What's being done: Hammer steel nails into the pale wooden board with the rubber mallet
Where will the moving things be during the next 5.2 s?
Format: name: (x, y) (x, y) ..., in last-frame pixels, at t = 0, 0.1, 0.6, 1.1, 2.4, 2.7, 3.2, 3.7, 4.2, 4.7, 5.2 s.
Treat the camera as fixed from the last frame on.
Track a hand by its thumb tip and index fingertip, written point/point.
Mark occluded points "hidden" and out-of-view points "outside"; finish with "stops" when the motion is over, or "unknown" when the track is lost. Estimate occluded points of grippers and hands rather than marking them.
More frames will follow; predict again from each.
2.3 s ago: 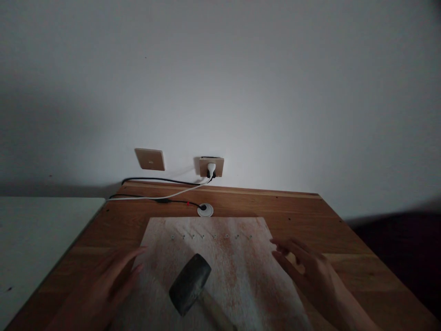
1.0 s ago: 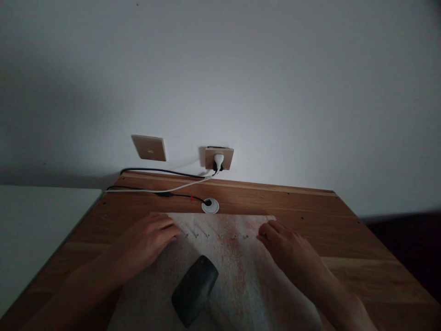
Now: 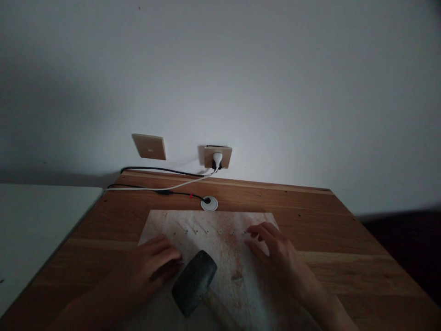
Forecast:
steel nail: (207, 233) (207, 233) (207, 233) (207, 233) (207, 233) (207, 233) (207, 233) (207, 233) (209, 232) (212, 231) (187, 254)
steel nail: (244, 234) (244, 234) (244, 234) (244, 233) (237, 275) (237, 275) hidden hidden hidden hidden hidden
steel nail: (232, 234) (232, 234) (232, 234) (232, 234) (231, 233) (232, 232) (232, 269) (234, 271) (234, 271) hidden hidden
steel nail: (220, 233) (220, 233) (220, 233) (220, 233) (220, 233) (220, 233) (220, 233) (221, 233) (220, 232) (233, 265) (233, 268)
left hand: (173, 261)/(177, 268) (175, 258)/(182, 256) (182, 231)/(194, 235) (184, 229)/(189, 234) (189, 232)/(204, 238) (195, 231)/(200, 239) (201, 237)/(193, 243) (201, 233)/(209, 229) (203, 229)/(207, 242) (213, 231)/(207, 234) (185, 248)/(181, 258)
right hand: (250, 240)/(246, 236) (247, 235)/(245, 238) (246, 233)/(245, 241) (249, 237)/(241, 241) (233, 234)/(233, 242) (237, 232)/(232, 238) (235, 273)/(228, 274) (222, 236)/(220, 238) (222, 236)/(220, 242) (240, 266)/(232, 269) (238, 266)/(231, 277)

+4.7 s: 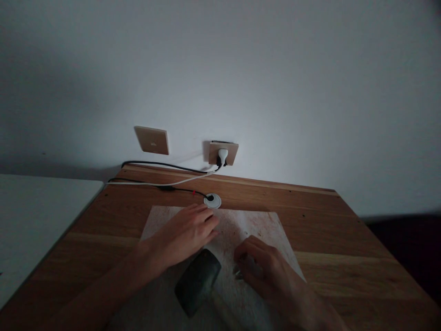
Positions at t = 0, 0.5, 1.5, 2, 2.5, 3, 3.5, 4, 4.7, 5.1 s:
steel nail: (216, 229) (190, 252) hidden hidden hidden hidden hidden hidden hidden hidden
left hand: (216, 229)/(211, 232) (188, 246)/(184, 255) (162, 238)/(168, 233) (162, 239)/(169, 234) (164, 240)/(170, 232) (168, 242)/(172, 233) (168, 241)/(172, 234) stops
right hand: (244, 266)/(237, 269) (243, 266)/(236, 276) (248, 283)/(232, 274) unknown

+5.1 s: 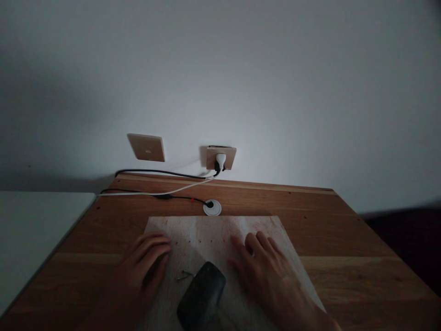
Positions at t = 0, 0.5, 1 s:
right hand: (235, 258)/(230, 242) (236, 257)/(234, 235) (233, 243)/(231, 249)

